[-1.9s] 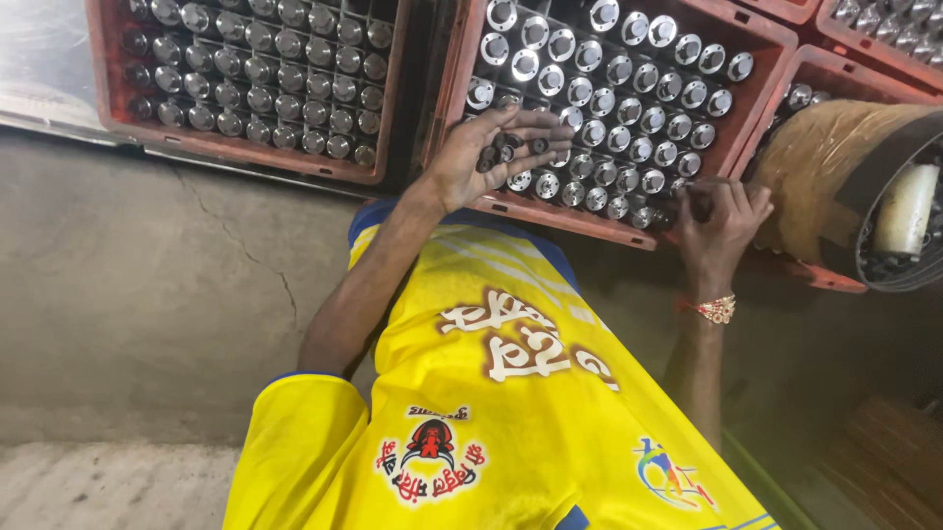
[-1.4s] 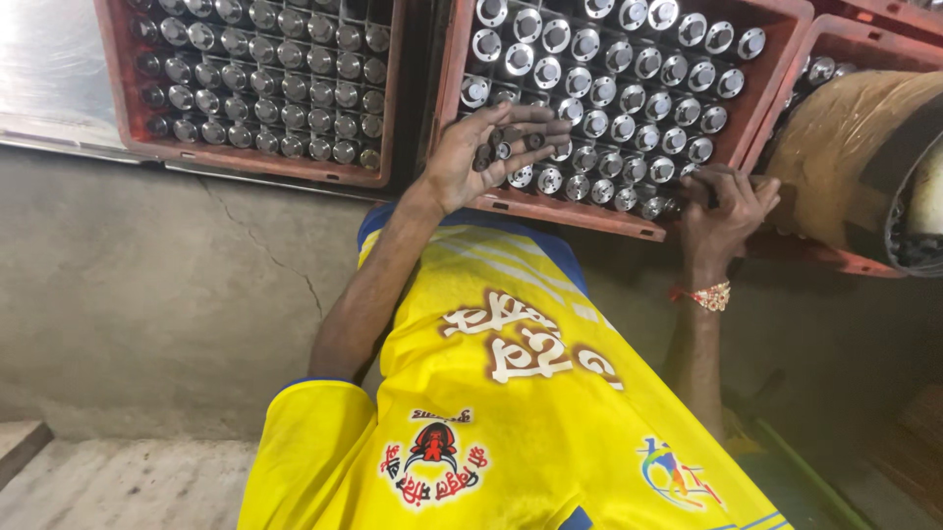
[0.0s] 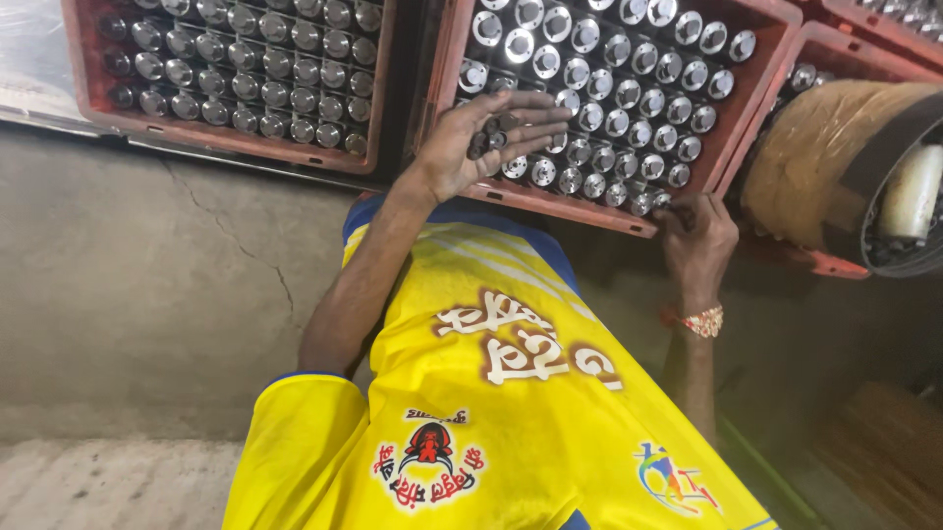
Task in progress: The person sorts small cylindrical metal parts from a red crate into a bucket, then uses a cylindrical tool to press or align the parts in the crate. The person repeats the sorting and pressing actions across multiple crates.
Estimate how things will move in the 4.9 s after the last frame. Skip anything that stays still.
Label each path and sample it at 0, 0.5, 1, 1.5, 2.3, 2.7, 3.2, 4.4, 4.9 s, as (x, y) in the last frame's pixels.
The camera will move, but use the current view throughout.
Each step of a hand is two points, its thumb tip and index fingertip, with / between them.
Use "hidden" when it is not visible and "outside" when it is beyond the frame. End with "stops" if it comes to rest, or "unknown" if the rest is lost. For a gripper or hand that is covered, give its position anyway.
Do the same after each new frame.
handful of small black caps: (488, 138) (489, 135) (492, 133) (498, 143) (494, 147) (486, 146) (490, 147) (493, 161) (489, 159)
left hand: (502, 89)/(549, 104) (502, 84)/(546, 101) (498, 80)/(531, 91) (512, 87)/(561, 114) (508, 92)/(554, 119) (497, 80)/(550, 106) (508, 87)/(559, 115) (513, 95)/(553, 128) (517, 97)/(563, 135)
right hand: (665, 212)/(678, 209) (653, 213)/(666, 205) (515, 134)/(515, 116) (665, 205)/(672, 195) (648, 207)/(653, 201) (523, 155)/(517, 125) (626, 195)/(642, 193) (527, 156)/(535, 141) (596, 194)/(615, 191)

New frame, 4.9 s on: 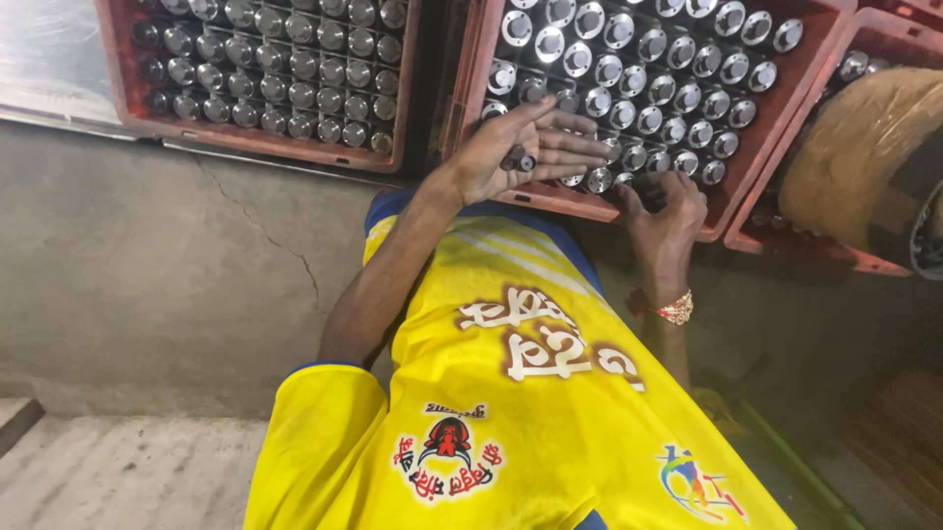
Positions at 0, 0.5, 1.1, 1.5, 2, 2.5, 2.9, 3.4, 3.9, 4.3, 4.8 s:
handful of small black caps: (517, 159) (518, 155) (516, 156) (515, 158) (512, 147) (491, 122) (492, 124) hidden hidden hidden hidden
left hand: (547, 96)/(594, 132) (542, 90)/(590, 120) (542, 89)/(590, 115) (543, 92)/(589, 118) (527, 72)/(578, 98) (479, 55)/(544, 61) (480, 60)/(541, 66) (486, 77)/(536, 63) (429, 60)/(509, 47) (430, 55)/(506, 42) (417, 50)/(489, 33)
right hand: (626, 190)/(646, 188) (603, 167)/(611, 158) (621, 179)/(629, 163) (604, 179)/(622, 176) (550, 163)/(558, 158) (586, 168)/(591, 156) (578, 163)/(599, 149) (500, 135)/(502, 109) (553, 164)/(563, 154) (536, 195)/(544, 183) unknown

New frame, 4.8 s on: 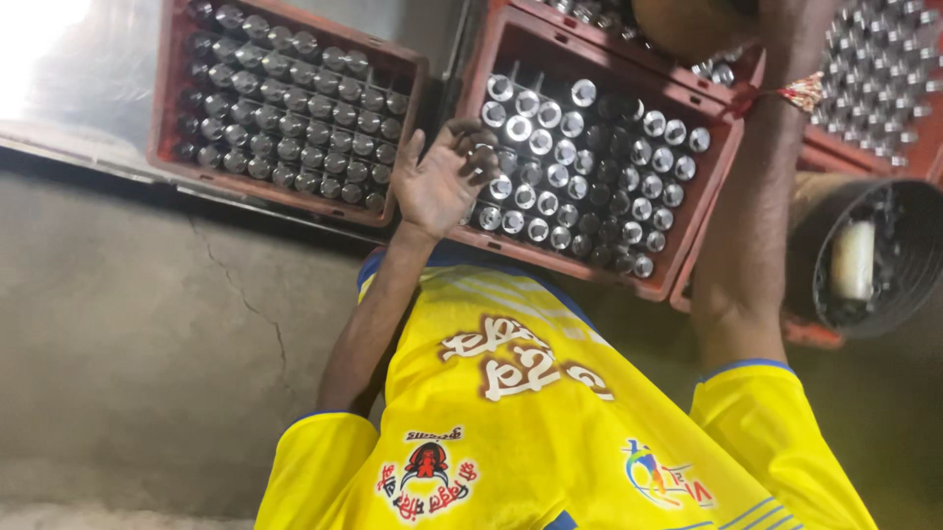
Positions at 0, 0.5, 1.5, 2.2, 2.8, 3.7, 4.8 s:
left hand: (416, 130)/(473, 123) (418, 117)/(476, 110) (508, 179)/(523, 159) (508, 170)/(500, 156) (498, 159)/(495, 146) (477, 144)/(486, 142) (480, 175)/(473, 151)

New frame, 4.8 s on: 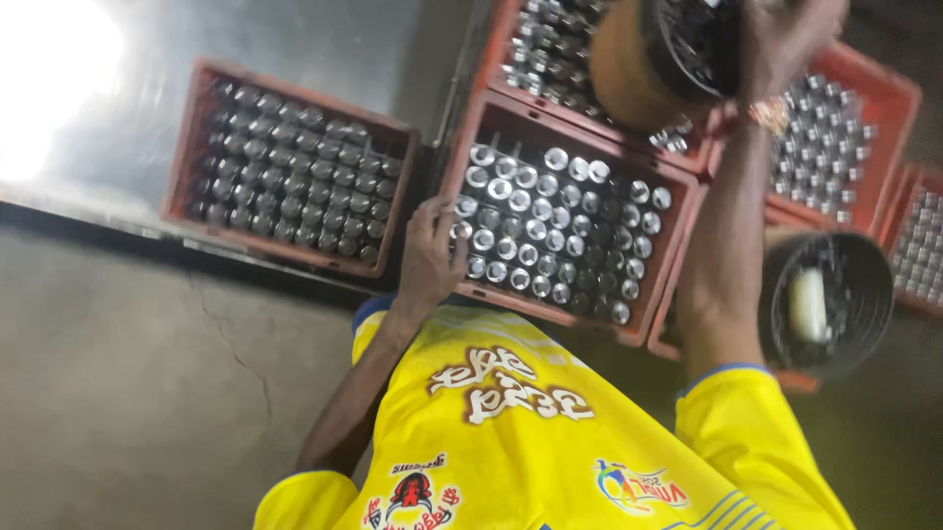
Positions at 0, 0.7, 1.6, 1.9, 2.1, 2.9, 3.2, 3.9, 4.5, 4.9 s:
cream cylindrical pressing tool: hidden (531, 221) (627, 161) (648, 180) (657, 179) (665, 192) (693, 199) (703, 231) (733, 243) (680, 305)
left hand: (462, 232)/(456, 210) (463, 235)/(457, 210) (464, 232)/(460, 212) (464, 231)/(458, 204) (464, 234)/(458, 202) (460, 236)/(459, 206) (461, 238)/(458, 214) (458, 239)/(458, 226) (484, 244)/(489, 226) (641, 255)/(649, 228)
right hand: outside (529, 210)/(554, 180) (613, 165)/(645, 139) (647, 178)/(676, 160) (652, 178)/(682, 160) (712, 191)/(735, 184) (751, 203)/(769, 200) (711, 226)/(731, 223) (748, 240)/(772, 240) (679, 299)/(703, 301)

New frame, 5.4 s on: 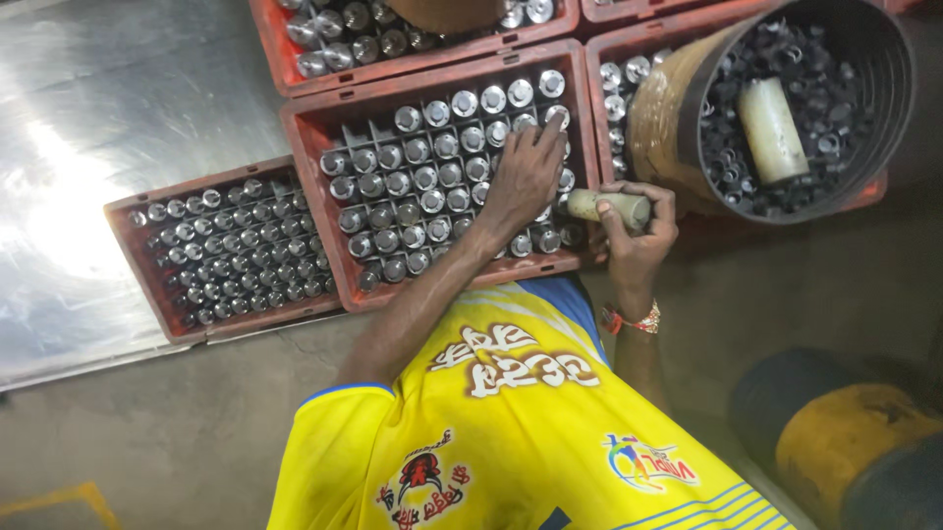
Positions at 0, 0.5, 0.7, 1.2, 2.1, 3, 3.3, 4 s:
cream cylindrical pressing tool: (609, 208) (640, 123) (623, 100) (611, 102) (548, 107) (439, 109) (396, 120) (379, 155)
left hand: (557, 164)/(561, 131) (548, 163)/(564, 135) (473, 196)/(477, 169) (375, 263)/(369, 250) (375, 264)/(357, 239) (381, 251)/(335, 220) (380, 251)/(330, 218) (390, 253)/(334, 214)
right hand: (605, 203)/(629, 191) (642, 109)/(674, 97) (616, 93)/(638, 74) (611, 98)/(624, 81) (526, 102)/(552, 75) (420, 110)/(422, 82) (377, 124)/(376, 95) (371, 154)/(371, 131)

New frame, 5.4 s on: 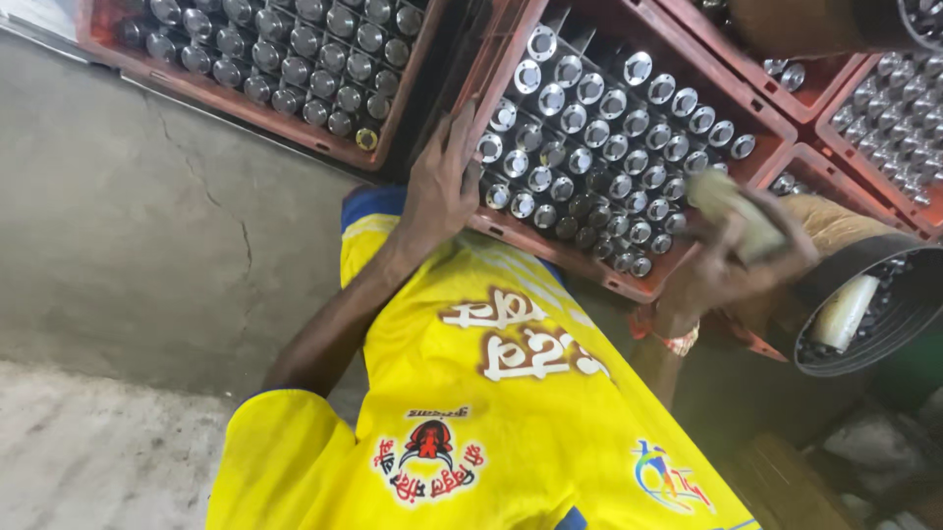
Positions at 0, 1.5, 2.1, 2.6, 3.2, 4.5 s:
cream cylindrical pressing tool: (735, 215) (750, 274) (681, 233) (684, 207) (622, 178) (668, 248)
left hand: (474, 159)/(468, 100) (476, 155)/(467, 98) (480, 158)/(469, 98) (484, 159)/(471, 97) (489, 167)/(473, 96) (491, 182)/(499, 172)
right hand: (714, 204)/(754, 200) (741, 247)/(762, 251) (668, 214)/(689, 205) (630, 181)/(656, 170) (604, 157)/(652, 139) (687, 243)/(698, 245)

